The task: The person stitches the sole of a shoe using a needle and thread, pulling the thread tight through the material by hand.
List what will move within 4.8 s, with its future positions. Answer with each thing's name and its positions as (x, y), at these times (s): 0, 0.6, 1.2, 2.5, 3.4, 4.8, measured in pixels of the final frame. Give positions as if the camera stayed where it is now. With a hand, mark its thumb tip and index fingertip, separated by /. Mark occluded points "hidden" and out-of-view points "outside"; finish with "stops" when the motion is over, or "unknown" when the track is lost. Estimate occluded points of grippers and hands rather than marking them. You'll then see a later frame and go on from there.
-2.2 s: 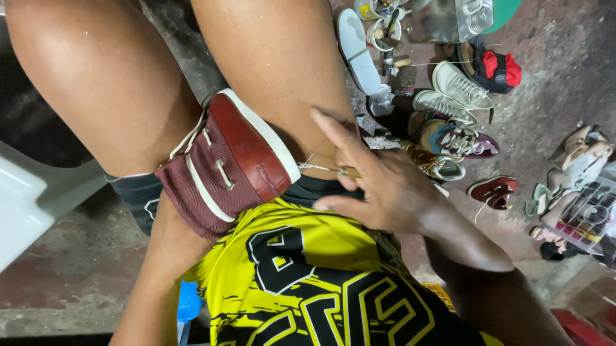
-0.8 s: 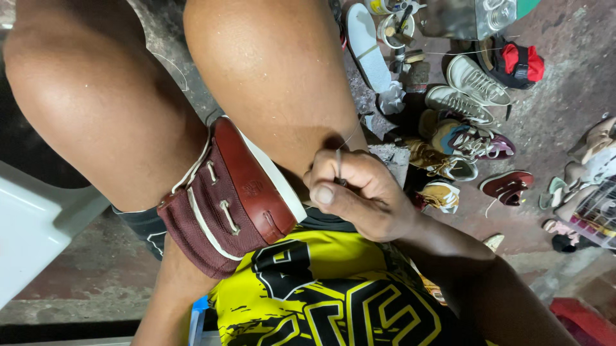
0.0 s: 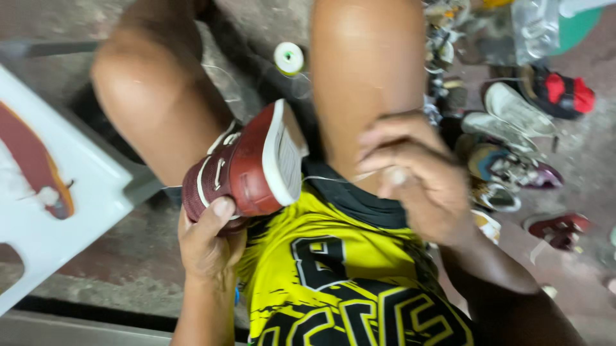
maroon boat shoe with white sole: (248, 165) (251, 181) (255, 181) (261, 169) (268, 171) (323, 150)
stitching awl: (304, 213) (237, 257) (244, 250) (320, 211) (327, 209) (415, 155)
white stitching thread: (332, 180) (358, 169) (351, 164) (339, 157) (354, 156) (272, 227)
left hand: (226, 201)/(229, 156) (162, 228)/(203, 175) (181, 226)/(207, 164) (302, 238)/(290, 189) (308, 244)/(299, 229) (250, 240)/(244, 238)
right hand: (392, 169)/(367, 167) (286, 253)/(243, 247) (292, 254)/(249, 243) (349, 210)/(322, 204) (344, 234)/(330, 218) (395, 171)/(392, 164)

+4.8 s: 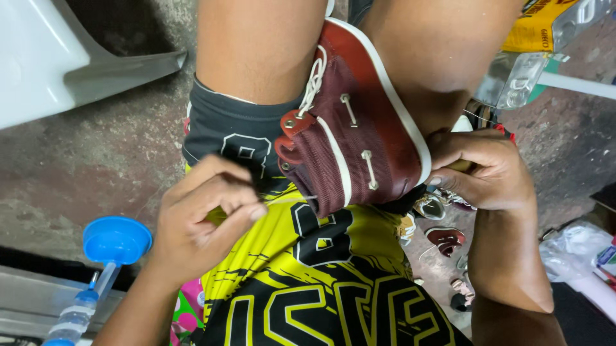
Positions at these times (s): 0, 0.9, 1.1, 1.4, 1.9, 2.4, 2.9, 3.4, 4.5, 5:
maroon boat shoe with white sole: (354, 125) (320, 119) (315, 120) (310, 120) (305, 118) (302, 127) (291, 126) (286, 130) (388, 103) (388, 103)
stitching awl: (457, 166) hidden hidden hidden hidden hidden hidden (459, 162) hidden (460, 189)
white stitching thread: (289, 200) hidden hidden hidden (444, 129) (452, 137) (423, 154) (396, 170) (411, 192) (432, 185)
left hand: (257, 209)/(250, 205) (312, 183)/(320, 137) (310, 182)/(310, 139) (307, 184)/(312, 145) (301, 189)/(313, 144) (291, 199)/(296, 138) (277, 201)/(284, 137) (279, 196)/(272, 129) (435, 180)/(462, 157) (415, 190)/(459, 149)
right hand: (427, 175)/(429, 167) (408, 187)/(408, 178) (409, 180)/(407, 175) (404, 182)/(407, 175) (413, 212)/(409, 175) (390, 206)/(416, 187) (378, 195)/(425, 176) (420, 163)/(463, 160) (391, 213)/(407, 204) (433, 203)/(428, 204)

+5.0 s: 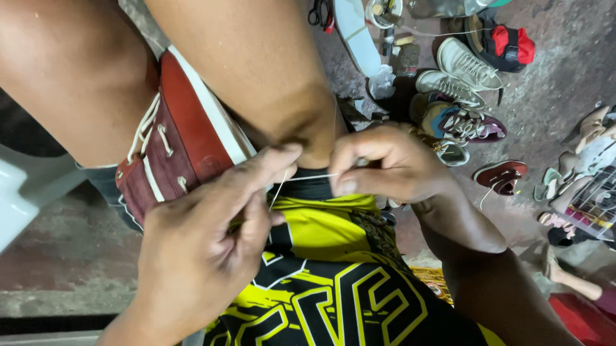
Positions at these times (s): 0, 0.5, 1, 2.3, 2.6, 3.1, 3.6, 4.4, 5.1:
maroon boat shoe with white sole: (185, 139) (194, 145) (188, 144) (201, 152) (202, 149) (209, 142) (233, 136) (207, 149) (210, 148)
stitching awl: (362, 161) hidden hidden (302, 161) (304, 158) (312, 159) (329, 140) (307, 159) (305, 156)
white stitching thread: (306, 178) (313, 154) (312, 177) (117, 238) (90, 192) (127, 209) (157, 212) (272, 167) (277, 162)
left hand: (267, 197)/(275, 147) (307, 212)/(279, 119) (309, 206)/(281, 112) (77, 235)/(101, 250) (194, 221)/(176, 224) (84, 231)/(79, 267) (149, 225)/(155, 217) (231, 200)/(219, 157) (230, 188)/(202, 151)
right hand: (336, 188)/(339, 188) (368, 97)/(374, 102) (516, 81)/(505, 69) (270, 199)/(256, 133) (269, 197)/(257, 130) (272, 195)/(265, 132) (297, 179)/(294, 105) (278, 198)/(264, 114) (275, 181)/(280, 146)

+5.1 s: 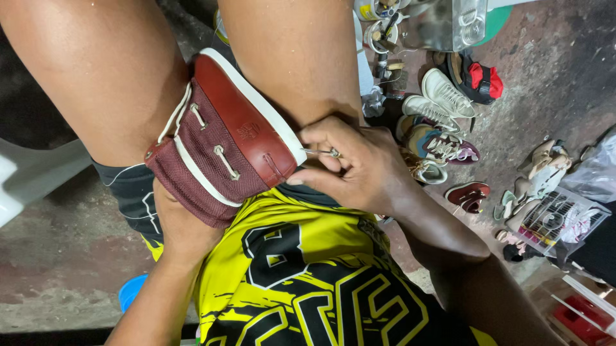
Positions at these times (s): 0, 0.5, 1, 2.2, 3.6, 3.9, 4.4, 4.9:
maroon boat shoe with white sole: (226, 139) (227, 146) (232, 168) (248, 107) (244, 126) (201, 118) (195, 102) (205, 108)
stitching awl: (329, 153) (403, 116) (355, 118) hidden hidden hidden hidden hidden
white stitching thread: (314, 154) (343, 139) (360, 106) (406, 118) stops
left hand: (246, 181)/(217, 142) (242, 200)/(231, 152) (246, 222)/(234, 178) (277, 235)/(268, 230) (222, 149)/(203, 139) (227, 196)/(215, 190) (248, 193)/(223, 182) (253, 177)/(231, 144)
right hand: (296, 176)/(306, 141) (405, 110)/(386, 128) (344, 137)/(337, 157) (357, 111)/(310, 106) (314, 113)/(280, 128) (317, 135)/(281, 151) (333, 117)/(293, 129) (314, 99)/(267, 115)

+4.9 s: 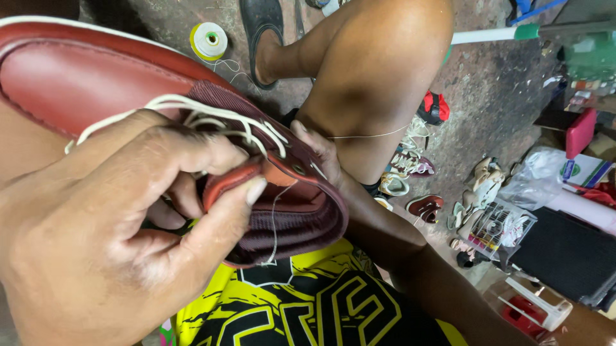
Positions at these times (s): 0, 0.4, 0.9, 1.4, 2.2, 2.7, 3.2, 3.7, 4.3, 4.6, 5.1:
maroon boat shoe with white sole: (193, 120) (229, 103) (243, 85) (228, 118) (222, 127) (201, 132) (209, 148) (209, 153) (211, 156) (219, 154) (238, 148)
stitching awl: hidden hidden hidden (296, 207) (280, 198) (273, 194) (278, 202) hidden hidden hidden (337, 163)
white stitching thread: (371, 136) (371, 136) (382, 130) (363, 137) (346, 138) (292, 143) (301, 162) (319, 162) (325, 167) (340, 163) (283, 193)
left hand: (245, 175)/(228, 144) (252, 187)/(213, 168) (268, 176)/(239, 117) (151, 223)/(169, 142) (177, 222)/(176, 141) (237, 231)/(204, 160) (260, 230)/(240, 187) (256, 232)/(243, 202) (258, 236)/(244, 202) (257, 239)/(246, 197) (231, 210)/(242, 182)
right hand: (291, 118)/(246, 132) (305, 110)/(277, 95) (377, 131)/(314, 64) (336, 205)/(320, 192) (305, 239)/(272, 222) (313, 207)/(285, 187) (300, 205)/(280, 194) (297, 203)/(277, 198) (283, 216)/(288, 212) (304, 215)/(306, 205) (317, 175)/(310, 176)

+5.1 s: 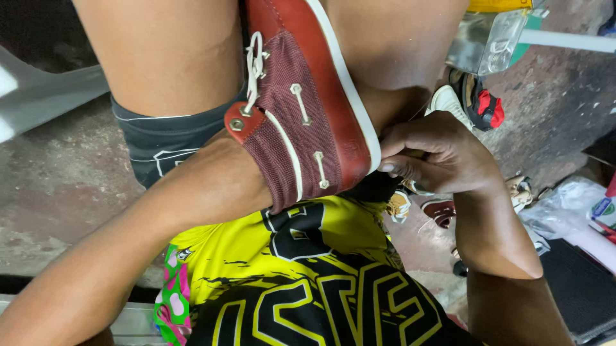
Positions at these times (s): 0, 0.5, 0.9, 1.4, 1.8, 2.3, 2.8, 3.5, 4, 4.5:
maroon boat shoe with white sole: (306, 111) (311, 106) (295, 108) (302, 104) (291, 107) (265, 110) (265, 110) (261, 112) (263, 103) (264, 103)
white stitching thread: (338, 164) (247, 198) (422, 108) (229, 198) (420, 103) (397, 112) (397, 111) (410, 113) (411, 112) (423, 106)
left hand: (288, 180)/(304, 151) (213, 191)/(233, 198) (254, 176)/(251, 176) (207, 219)/(217, 218) (267, 175)/(272, 168) (264, 191)/(269, 139) (272, 185)/(270, 134) (271, 188)/(273, 133) (274, 179)/(277, 116) (273, 179)/(275, 111)
right hand: (383, 160)/(377, 160) (388, 160)/(385, 157) (386, 163)/(378, 162) (388, 163)/(382, 158) (381, 165)/(373, 157) (379, 170)/(374, 162) (375, 169)/(375, 159) (359, 186)/(382, 161) (346, 175)/(383, 149) (365, 176)/(379, 153)

